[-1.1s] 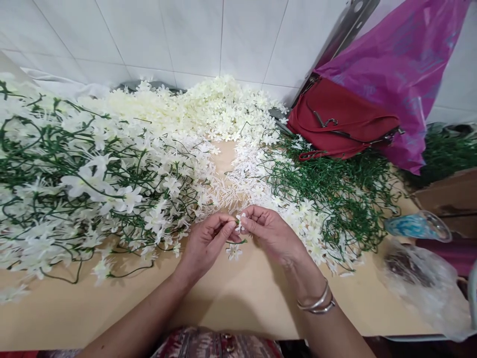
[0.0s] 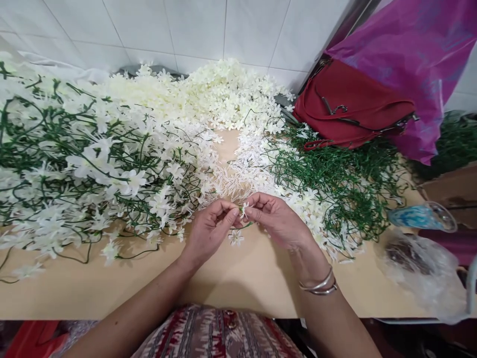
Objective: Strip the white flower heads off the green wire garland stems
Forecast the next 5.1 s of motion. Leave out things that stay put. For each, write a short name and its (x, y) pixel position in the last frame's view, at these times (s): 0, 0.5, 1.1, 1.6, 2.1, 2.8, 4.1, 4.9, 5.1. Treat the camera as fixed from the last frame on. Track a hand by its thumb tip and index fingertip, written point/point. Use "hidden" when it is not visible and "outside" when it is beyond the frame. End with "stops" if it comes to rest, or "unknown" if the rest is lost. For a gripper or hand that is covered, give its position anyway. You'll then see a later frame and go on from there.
green wire stem: (239, 228) (241, 226) (245, 235) (234, 230) (229, 229) (229, 229) (234, 233) (225, 238) (227, 240)
white flower head: (244, 212) (243, 211) (240, 209) (230, 209) hidden hidden hidden hidden hidden
white flower head: (236, 238) (236, 238) (236, 238) (236, 238) (236, 238) (239, 198) (252, 200) (241, 214) (239, 217)
left hand: (239, 210)/(238, 216) (241, 211)/(238, 217) (235, 209)/(234, 216) (223, 219)/(221, 207) (226, 231)/(233, 224) (237, 201)/(237, 195) (227, 230)/(231, 231) (228, 214)/(230, 213) (232, 216)/(233, 216)
right hand: (244, 210)/(246, 207) (242, 210)/(245, 211) (250, 201)/(252, 198) (247, 198)/(239, 199) (274, 185)/(274, 189) (246, 204)/(247, 205) (252, 201)/(259, 199) (240, 214)/(242, 212) (237, 215)/(240, 214)

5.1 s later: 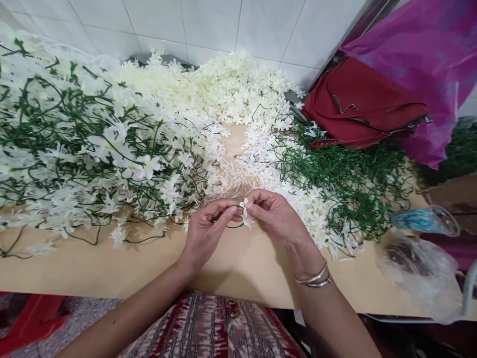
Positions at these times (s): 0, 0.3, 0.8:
white flower head: (244, 209) (241, 209) (235, 206)
right hand: (244, 206)/(246, 206) (239, 206)/(243, 207) (232, 205)/(239, 208)

